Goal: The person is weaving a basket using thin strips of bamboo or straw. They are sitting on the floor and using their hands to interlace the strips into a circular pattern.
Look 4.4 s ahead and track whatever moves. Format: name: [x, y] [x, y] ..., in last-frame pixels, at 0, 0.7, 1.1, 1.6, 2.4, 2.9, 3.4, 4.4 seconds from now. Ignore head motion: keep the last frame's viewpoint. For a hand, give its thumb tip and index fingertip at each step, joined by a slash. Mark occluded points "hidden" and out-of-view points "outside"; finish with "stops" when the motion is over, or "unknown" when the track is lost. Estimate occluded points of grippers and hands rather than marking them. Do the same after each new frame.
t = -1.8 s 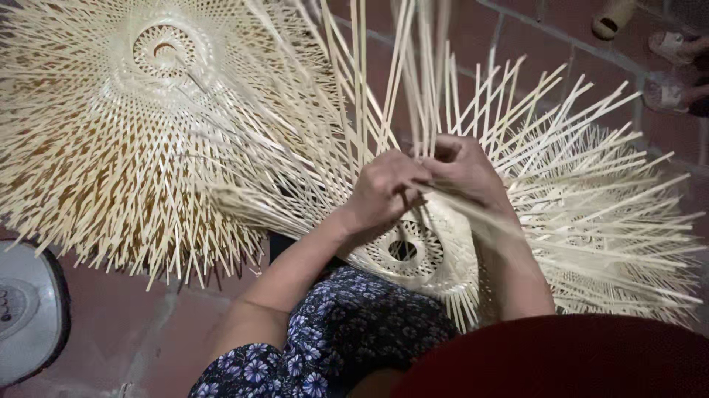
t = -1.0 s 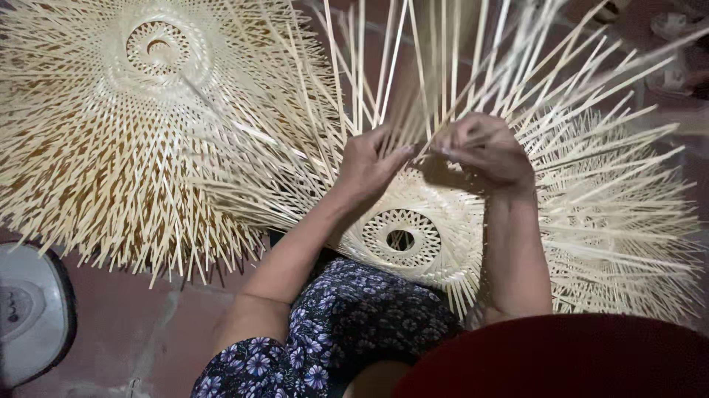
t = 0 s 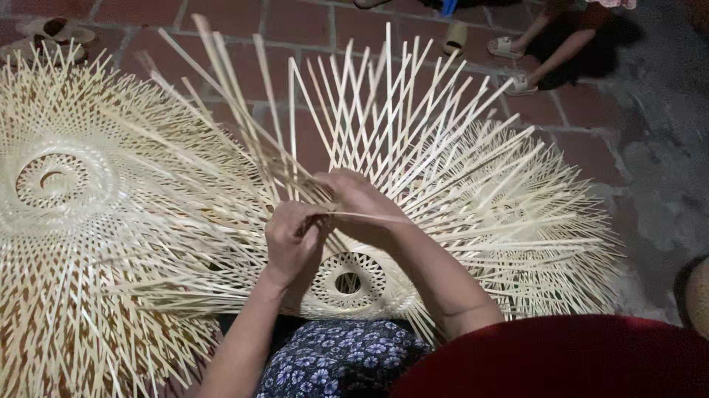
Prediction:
partly woven bamboo basket with long loose strips: [348, 279] [349, 286] [340, 294] [345, 294] [355, 290] [356, 275] [349, 280] [346, 282]
left hand: [325, 211]/[327, 209] [293, 219]/[284, 216] [303, 238]/[296, 224] [284, 229]/[280, 224] [283, 220]/[275, 212] [329, 206]/[321, 196] [326, 210]/[326, 204] [336, 216]/[334, 206]
right hand: [313, 207]/[318, 205] [305, 215]/[301, 212] [282, 233]/[279, 225] [305, 219]/[294, 205] [311, 219]/[298, 202] [337, 202]/[338, 201] [347, 193]/[353, 191] [358, 203]/[355, 201]

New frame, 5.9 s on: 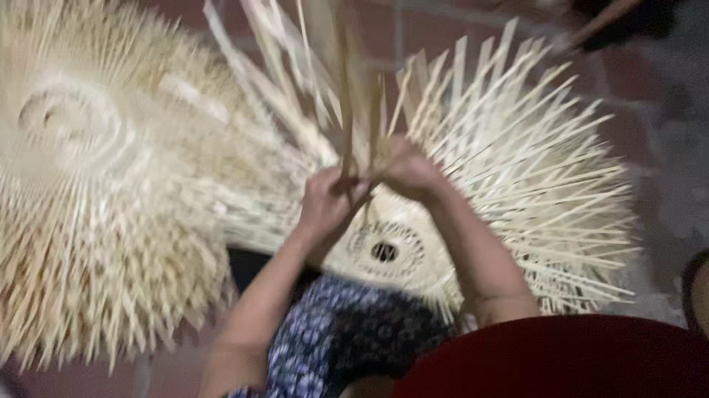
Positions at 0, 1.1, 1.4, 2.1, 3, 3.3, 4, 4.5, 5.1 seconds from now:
partly woven bamboo basket with long loose strips: [384, 248] [374, 249] [377, 249] [375, 251] [376, 243] [374, 253] [374, 259] [374, 255] [371, 251]
left hand: [365, 181]/[360, 182] [357, 181]/[353, 183] [360, 181]/[357, 182] [352, 172]/[351, 160] [360, 157]/[365, 157] [361, 163]/[355, 147] [373, 169]/[362, 140] [378, 169]/[375, 176] [372, 170]/[374, 162]
right hand: [354, 179]/[372, 175] [358, 159]/[360, 147] [348, 169]/[351, 153] [366, 159]/[362, 144] [376, 155]/[375, 149] [377, 162]/[373, 156] [385, 179]/[383, 176] [371, 159]/[371, 154] [374, 146]/[374, 142]

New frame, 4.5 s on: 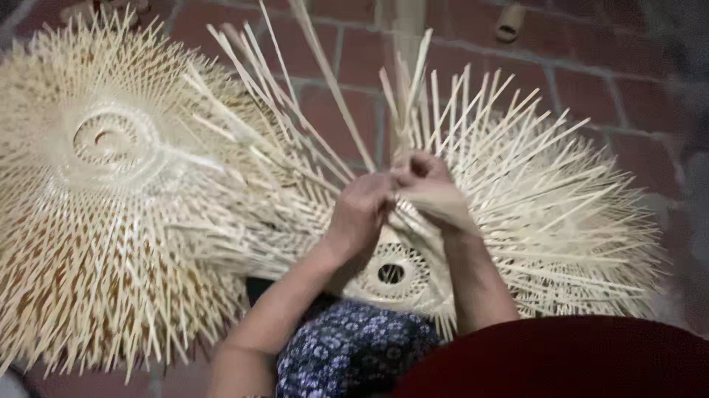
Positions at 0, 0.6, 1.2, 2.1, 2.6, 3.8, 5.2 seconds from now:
left hand: [396, 185]/[393, 192] [391, 186]/[393, 178] [406, 181]/[406, 182] [401, 183]/[398, 177] [383, 188]/[400, 148] [400, 187]/[392, 146] [385, 200]/[384, 182]
right hand: [390, 175]/[390, 171] [393, 163]/[393, 159] [404, 171]/[407, 154] [419, 177]/[421, 170] [422, 171]/[420, 158] [402, 173]/[407, 171] [397, 171]/[399, 161]

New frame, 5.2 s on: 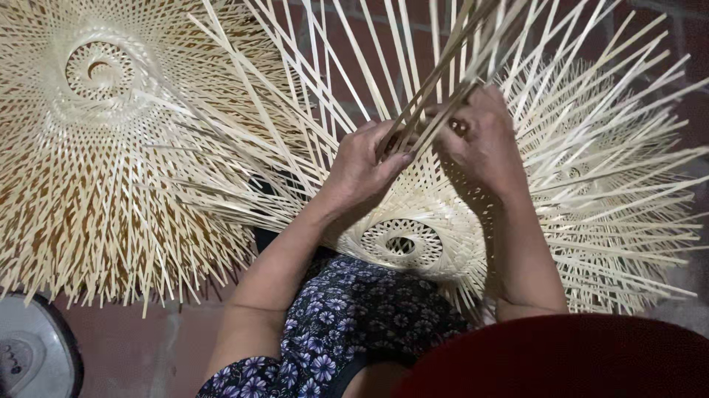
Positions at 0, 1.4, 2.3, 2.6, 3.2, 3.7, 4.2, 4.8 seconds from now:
partly woven bamboo basket with long loose strips: [400, 241] [399, 240] [404, 242] [403, 241] [406, 241] [409, 238] [415, 241] [457, 141]
left hand: [413, 161]/[412, 140] [419, 157]/[414, 150] [427, 151]/[426, 150] [439, 170]/[431, 156] [442, 168]/[428, 160] [424, 155]/[425, 137] [381, 160]/[370, 141] [428, 26]/[418, 21]
right hand: [428, 128]/[432, 116] [425, 114]/[426, 110] [418, 130]/[421, 117] [422, 132]/[431, 118] [417, 124]/[422, 111] [428, 132]/[431, 128] [442, 127]/[444, 118] outside

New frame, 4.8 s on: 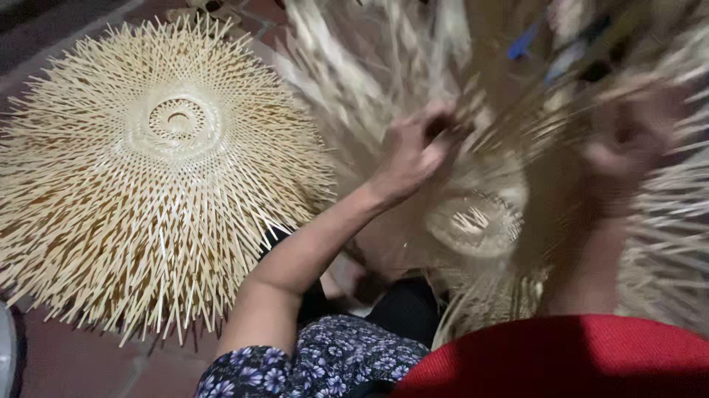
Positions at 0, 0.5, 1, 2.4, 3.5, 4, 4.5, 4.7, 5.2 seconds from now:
partly woven bamboo basket with long loose strips: [471, 219] [399, 267] [374, 288] [371, 291] stops
left hand: [458, 133]/[451, 129] [414, 206]/[407, 200] [403, 229]/[398, 217] [405, 245]/[402, 214] [407, 241]/[398, 218] [405, 242]/[400, 217] [411, 236]/[405, 219] [415, 236]/[409, 224] [415, 250]/[405, 230]
right hand: [570, 122]/[568, 127] [485, 199]/[483, 201] [441, 211]/[442, 211] [441, 225]/[443, 225] [438, 223]/[437, 222] [439, 216]/[442, 219] [438, 221]/[441, 221] [442, 220]/[442, 217] [428, 211]/[432, 206]

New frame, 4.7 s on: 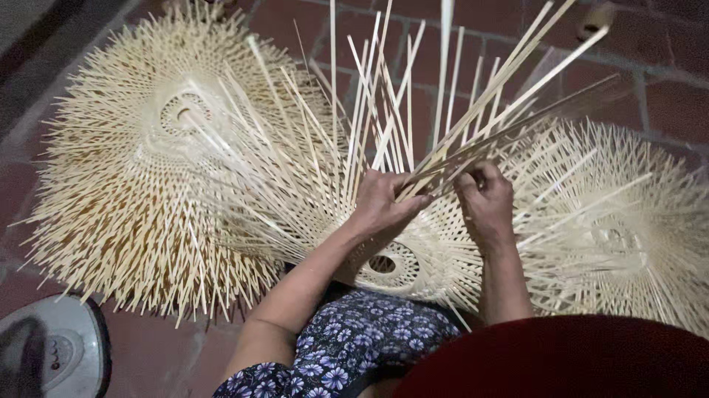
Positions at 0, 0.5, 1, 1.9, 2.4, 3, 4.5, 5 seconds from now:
left hand: [428, 196]/[422, 183] [430, 211]/[417, 190] [428, 208]/[425, 185] [427, 209]/[422, 204] [415, 203]/[411, 201] [420, 195]/[418, 183] [419, 195]/[415, 189] [400, 179]/[376, 159]
right hand: [458, 175]/[458, 172] [443, 166]/[447, 160] [465, 169]/[475, 161] [416, 184]/[425, 172] [435, 176]/[437, 173] [464, 199]/[454, 195] [446, 170]/[441, 154] [446, 167]/[441, 170]

